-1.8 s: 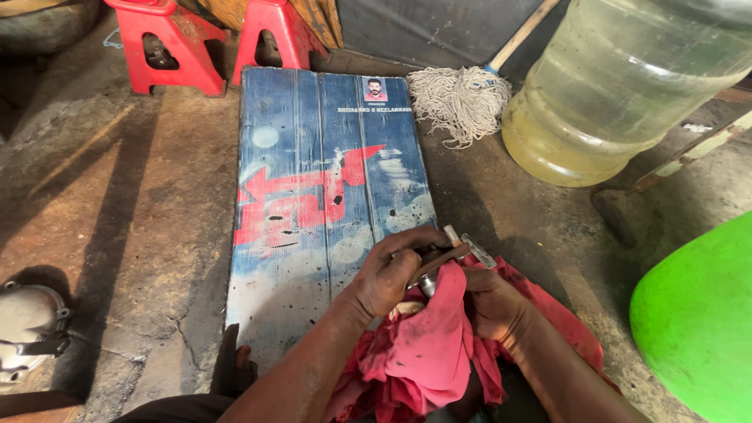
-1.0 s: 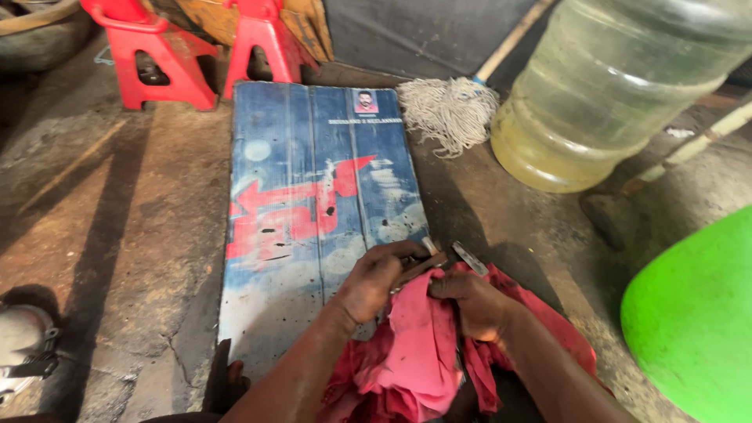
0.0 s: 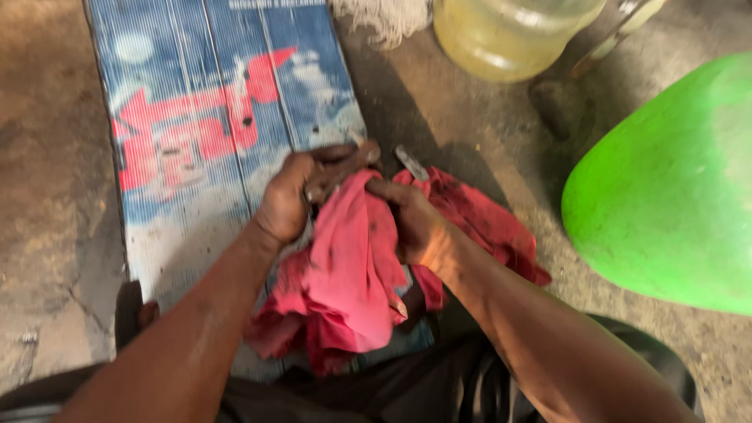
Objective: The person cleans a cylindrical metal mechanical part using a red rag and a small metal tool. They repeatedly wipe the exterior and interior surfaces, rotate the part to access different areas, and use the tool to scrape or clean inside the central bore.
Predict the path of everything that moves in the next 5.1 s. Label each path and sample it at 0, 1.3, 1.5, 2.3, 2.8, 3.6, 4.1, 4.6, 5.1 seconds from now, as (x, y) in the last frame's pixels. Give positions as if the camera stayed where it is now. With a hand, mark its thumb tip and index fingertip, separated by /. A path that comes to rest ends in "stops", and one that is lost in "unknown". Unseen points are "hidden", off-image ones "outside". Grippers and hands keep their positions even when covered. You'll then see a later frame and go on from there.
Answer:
metal wheel hub with four-bolt flange: (341, 172) (343, 166) (369, 178) (351, 167) (371, 186) (332, 186) (314, 153) (330, 177) (342, 196)
stained red rag: (347, 270) (334, 280) (333, 291) (337, 266) (330, 289) (325, 287) (316, 321) (336, 300) (336, 300)
flat metal scraper blade: (411, 163) (411, 163) (411, 163) (411, 163) (411, 163) (411, 163) (411, 163) (405, 151) (374, 161)
left hand: (310, 156)/(348, 150) (321, 165)/(358, 154) (348, 173)/(363, 162) (326, 150)/(366, 150) (348, 180)/(366, 167) (273, 109)/(332, 138) (266, 137)/(301, 114) (245, 104)/(335, 135) (296, 102)/(347, 151)
right hand: (373, 177)/(342, 184) (353, 185)/(330, 194) (351, 202)/(368, 201) (370, 187)/(340, 189) (337, 206)/(349, 188) (373, 222)/(343, 179) (335, 285)/(322, 259) (410, 152)/(415, 148) (383, 171)/(387, 140)

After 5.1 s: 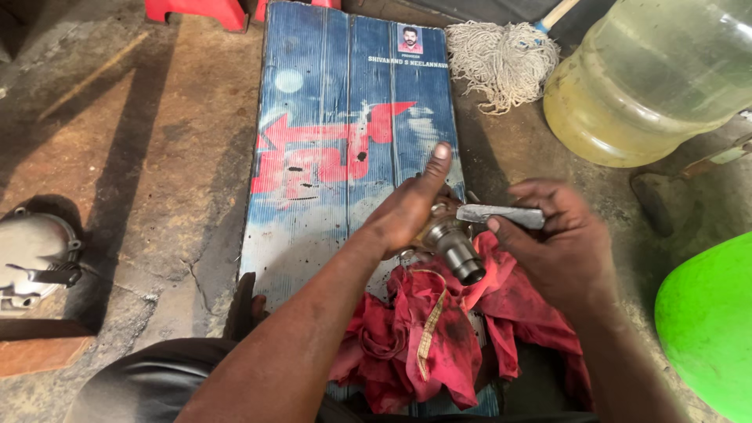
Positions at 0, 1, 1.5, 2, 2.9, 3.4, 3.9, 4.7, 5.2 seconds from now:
metal wheel hub with four-bolt flange: (448, 237) (451, 239) (448, 237) (447, 235) (446, 237) (443, 235) (440, 243) (429, 242) (432, 184)
flat metal scraper blade: (499, 215) (483, 208) (481, 207) (474, 208) (473, 209) (481, 205) (461, 218) (450, 255) (476, 211)
left hand: (437, 151)/(455, 197) (434, 165)/(455, 210) (429, 168)/(448, 210) (424, 171)/(446, 211) (424, 172)/(445, 211) (429, 172)/(455, 209) (432, 178)/(451, 213) (427, 178)/(445, 213) (390, 152)/(448, 150)
right hand: (498, 225)/(509, 197) (483, 212)/(493, 201) (483, 209)/(488, 201) (475, 211)/(478, 207) (472, 211)/(475, 207) (476, 210)/(480, 198) (462, 222)/(459, 214) (452, 236)/(444, 230) (482, 225)/(480, 210)

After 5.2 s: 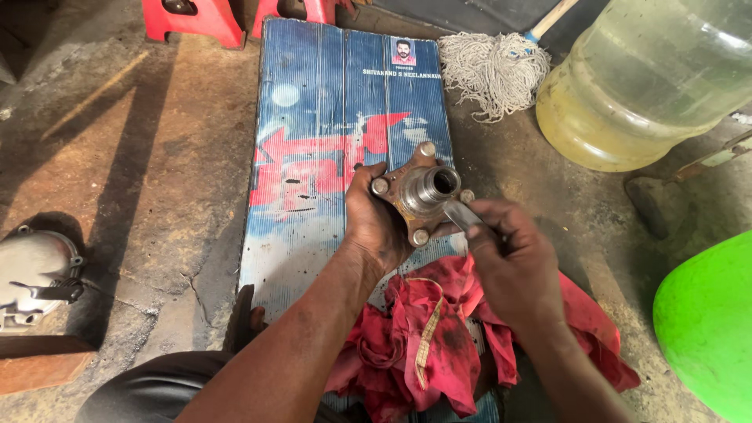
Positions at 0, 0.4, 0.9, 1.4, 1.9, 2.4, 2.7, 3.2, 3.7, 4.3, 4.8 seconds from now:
metal wheel hub with four-bolt flange: (423, 193) (413, 197) (409, 195) (411, 192) (408, 193) (404, 191) (411, 189) (443, 181) (439, 192) (423, 188) (428, 187)
flat metal scraper blade: (465, 219) (456, 226) (454, 227) (444, 228) (430, 228) (436, 223) (447, 221) (471, 211) (495, 215) (452, 223) (457, 224)
left hand: (382, 163)/(438, 159) (370, 176)/(424, 164) (362, 178)/(414, 164) (358, 178)/(410, 163) (357, 176)/(404, 162) (355, 176)/(408, 161) (358, 176)/(409, 162) (400, 169)/(429, 144) (389, 151)/(448, 149) (371, 155)/(424, 143) (370, 155)/(423, 140)
right hand: (474, 232)/(471, 217) (450, 230)/(447, 221) (447, 228)/(447, 219) (444, 230)/(441, 227) (440, 230)/(438, 217) (443, 229)/(442, 224) (443, 227)/(446, 223) (449, 220)/(454, 200) (480, 199)/(477, 184) (449, 218)/(447, 197) (449, 216)/(448, 208)

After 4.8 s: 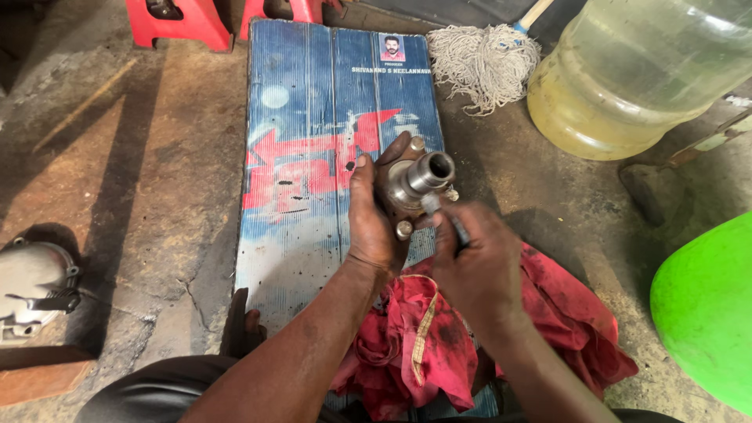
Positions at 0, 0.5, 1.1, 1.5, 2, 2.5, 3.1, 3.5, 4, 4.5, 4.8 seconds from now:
metal wheel hub with four-bolt flange: (417, 183) (415, 184) (414, 180) (413, 185) (409, 182) (415, 177) (368, 154) (358, 152) (382, 171) (428, 228) (427, 235)
stained red rag: (417, 343) (417, 343) (417, 343) (417, 343) (417, 343) (417, 343) (417, 343) (392, 342) (412, 314) stops
flat metal scraper blade: (447, 219) (439, 220) (446, 212) (432, 223) (437, 214) (427, 217) (469, 211) (444, 233) (444, 233) (444, 233) hidden
dark blue-backed sandpaper piece: hidden hidden hidden hidden hidden hidden hidden hidden (460, 379) (510, 246) (453, 265)
left hand: (357, 154)/(410, 137) (351, 154)/(406, 136) (353, 155)/(403, 137) (353, 156)/(399, 135) (346, 157)/(393, 131) (346, 139)/(416, 120) (305, 137)/(368, 104) (293, 137)/(352, 102) (311, 136)/(393, 120) (402, 170)/(449, 188) (414, 189)/(444, 207)
right hand: (438, 211)/(437, 203) (432, 214)/(434, 202) (432, 213)/(436, 206) (424, 219)/(429, 214) (420, 214)/(426, 203) (427, 239)/(414, 214) (470, 218)/(472, 203) (417, 386)/(424, 333) (467, 378)/(468, 357) (508, 215)/(496, 225) (447, 245)/(453, 239)

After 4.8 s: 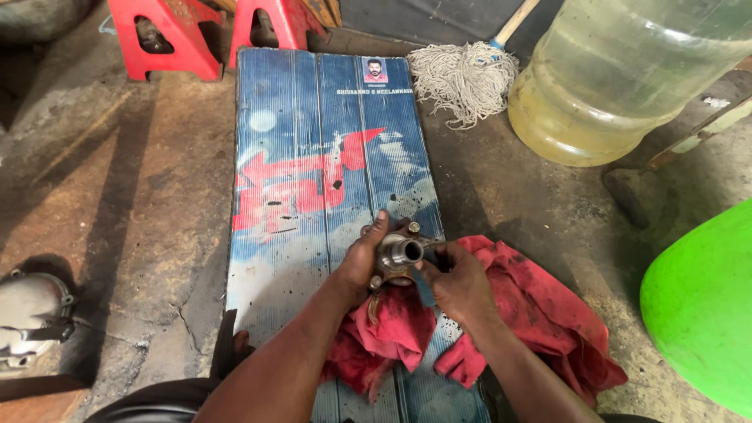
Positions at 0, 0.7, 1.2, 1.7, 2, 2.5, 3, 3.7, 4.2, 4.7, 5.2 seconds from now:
metal wheel hub with four-bolt flange: (397, 254) (418, 261) (421, 214) (417, 222) (408, 221) (402, 215) (401, 222) (401, 223) (403, 223) (404, 235) (397, 226)
dark blue-backed sandpaper piece: (425, 282) (472, 243) (472, 246) (441, 257) (440, 239) (429, 256) (426, 264) (429, 256) (429, 258) (430, 260) (418, 262)
left hand: (381, 209)/(414, 225) (388, 199)/(445, 210) (354, 178)/(419, 167) (360, 186)/(407, 174) (353, 189)/(404, 177) (350, 190)/(401, 177) (349, 188)/(403, 175) (352, 196)/(407, 188) (358, 192)/(412, 187) (359, 195)/(416, 196) (355, 194)/(413, 187)
right hand: (418, 263)/(425, 256) (448, 242)/(458, 235) (441, 256)/(459, 221) (425, 296)/(434, 234) (416, 296)/(429, 223) (412, 298)/(428, 211) (411, 296)/(430, 220) (407, 303)/(429, 213) (412, 300)/(437, 229) (404, 298)/(430, 230) (405, 309)/(426, 220)

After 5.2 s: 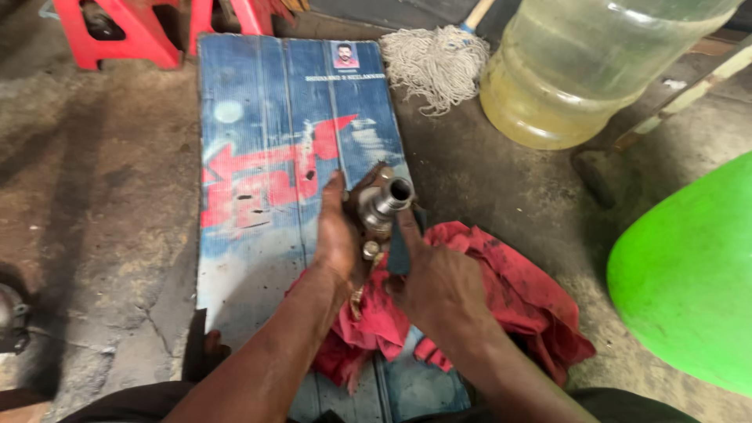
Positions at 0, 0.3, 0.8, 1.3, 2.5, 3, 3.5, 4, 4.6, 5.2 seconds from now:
metal wheel hub with four-bolt flange: (381, 208) (358, 189) (385, 202) (383, 205) (386, 211) (391, 214) (386, 215) (384, 213) (381, 209) (380, 197)
dark blue-backed sandpaper piece: (403, 243) (404, 274) (420, 215) (415, 232) (426, 232) (430, 226) (428, 216) (421, 240) (424, 223) (447, 206)
left hand: (336, 176)/(396, 168) (302, 165)/(372, 152) (340, 151)/(414, 153) (342, 163)/(402, 170) (351, 163)/(412, 191) (352, 158)/(411, 189) (354, 161)/(408, 193) (352, 161)/(405, 193) (346, 158)/(404, 185) (331, 154)/(401, 160)
right hand: (391, 291)/(409, 201) (403, 292)/(398, 270) (406, 270)/(417, 202) (406, 273)/(409, 202) (447, 265)/(411, 209) (446, 273)/(408, 209) (439, 272)/(409, 220) (445, 272)/(404, 215) (430, 279)/(400, 208) (455, 201)/(445, 189)

